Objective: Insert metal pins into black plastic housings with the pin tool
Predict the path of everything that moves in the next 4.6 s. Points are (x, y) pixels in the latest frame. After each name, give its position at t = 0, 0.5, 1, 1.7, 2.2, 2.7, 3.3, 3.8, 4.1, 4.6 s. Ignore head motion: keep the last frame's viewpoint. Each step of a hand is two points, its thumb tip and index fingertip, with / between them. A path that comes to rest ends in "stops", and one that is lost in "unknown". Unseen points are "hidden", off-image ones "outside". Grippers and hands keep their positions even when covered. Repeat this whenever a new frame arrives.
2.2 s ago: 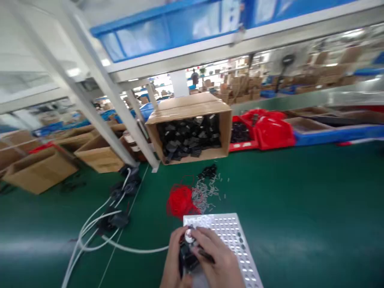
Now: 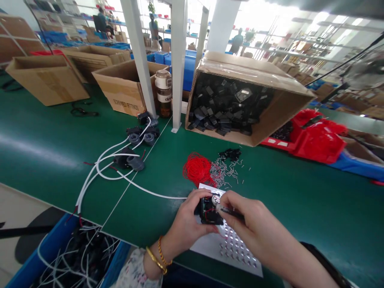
black pump housing with white cable: (211, 210) (212, 210) (211, 211) (211, 210) (211, 212) (213, 216) stops
thin black pin tool (tweezers): (233, 214) (231, 192) (231, 203) (234, 210) (233, 208) (222, 189) (205, 189) (209, 189) (232, 202) (233, 209)
left hand: (227, 234)/(214, 198) (225, 231)/(214, 199) (223, 234)/(213, 195) (220, 230)/(213, 195) (225, 238)/(213, 197) (225, 242)/(214, 202) (222, 240)/(199, 195) (221, 237)/(210, 202) (219, 235)/(209, 204) (207, 201)/(209, 200)
right hand: (224, 213)/(224, 219) (224, 195)/(226, 201) (222, 203)/(223, 211) (222, 209)/(224, 217) (223, 209)/(225, 215) (217, 196)/(221, 200) (207, 197)/(207, 200) (214, 195)/(215, 200) (220, 201)/(222, 215) (222, 205)/(217, 213)

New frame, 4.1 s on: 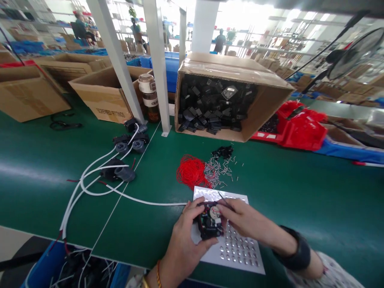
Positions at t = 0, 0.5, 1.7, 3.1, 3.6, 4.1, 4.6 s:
black pump housing with white cable: (209, 221) (210, 223) (209, 217) outside outside (212, 219) (213, 217)
thin black pin tool (tweezers): (227, 203) (229, 210) hidden (270, 272) (270, 271) (283, 239) (258, 225)
left hand: (217, 240)/(204, 208) (201, 206)/(203, 204) (208, 234)/(196, 196) outside/(232, 250) outside/(228, 249) (226, 250)/(210, 202) (222, 239)/(213, 201)

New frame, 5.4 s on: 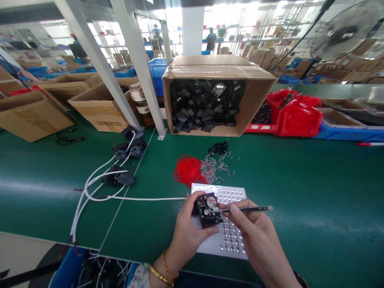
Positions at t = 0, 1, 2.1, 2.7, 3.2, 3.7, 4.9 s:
thin black pin tool (tweezers): (246, 210) (245, 207) hidden hidden hidden hidden (232, 210)
black plastic cover: hidden hidden hidden (261, 159) (281, 196) (282, 197) (215, 209)
left hand: (217, 231)/(206, 195) (216, 223)/(195, 192) unknown
right hand: (232, 205)/(230, 209) (230, 203)/(230, 207) (203, 120)/(210, 119) (259, 164)/(263, 158) (273, 198)/(280, 177) (273, 196)/(267, 187) (215, 216)/(214, 201)

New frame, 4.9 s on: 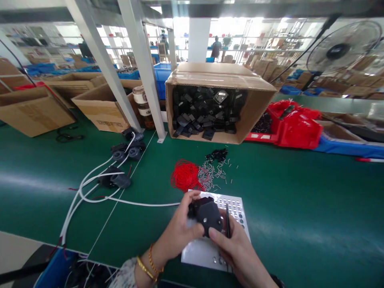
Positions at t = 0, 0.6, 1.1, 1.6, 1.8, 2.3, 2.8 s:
black pump housing with white cable: (200, 213) (201, 215) (201, 213) (202, 212) (200, 215) (199, 216) (196, 225)
thin black pin tool (tweezers): (228, 222) (221, 222) (222, 220) (223, 219) (221, 220) (219, 220) hidden
black plastic cover: (210, 218) (205, 217) (204, 214) (204, 213) (203, 217) (201, 218) (198, 235)
left hand: (211, 226)/(203, 196) (203, 204)/(205, 201) (200, 202)/(203, 200) (200, 203)/(203, 199) (198, 210)/(200, 201) (195, 206)/(197, 201) (194, 243)/(187, 218)
right hand: (210, 226)/(210, 210) (202, 223)/(206, 210) unknown

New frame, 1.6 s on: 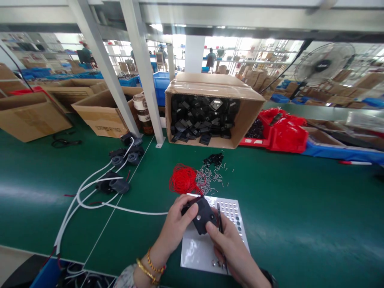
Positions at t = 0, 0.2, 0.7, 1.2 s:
black pump housing with white cable: (200, 214) (198, 217) (197, 218) (194, 227)
black plastic cover: (203, 215) (201, 218) (200, 220) (197, 237)
left hand: (199, 205)/(201, 201) (197, 212)/(198, 203) (193, 208)/(196, 203) (193, 245)/(186, 221)
right hand: (205, 220)/(203, 209) (206, 225)/(201, 209) (202, 226)/(197, 213) (212, 229)/(193, 220)

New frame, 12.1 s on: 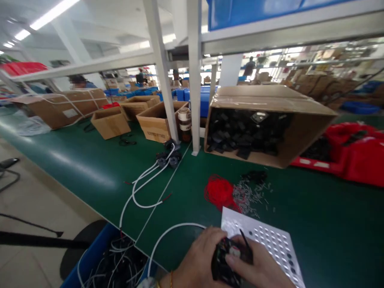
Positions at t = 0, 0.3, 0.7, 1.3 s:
black pump housing with white cable: (231, 261) (230, 260) (229, 256) (240, 250)
thin black pin tool (tweezers): (245, 242) (255, 247) (271, 256) outside
left hand: outside/(228, 239) outside/(226, 239) outside/(227, 239) (249, 265)/(238, 230)
right hand: (228, 259)/(227, 254) (235, 261)/(229, 242) (242, 246)/(243, 252) (255, 274)/(243, 259)

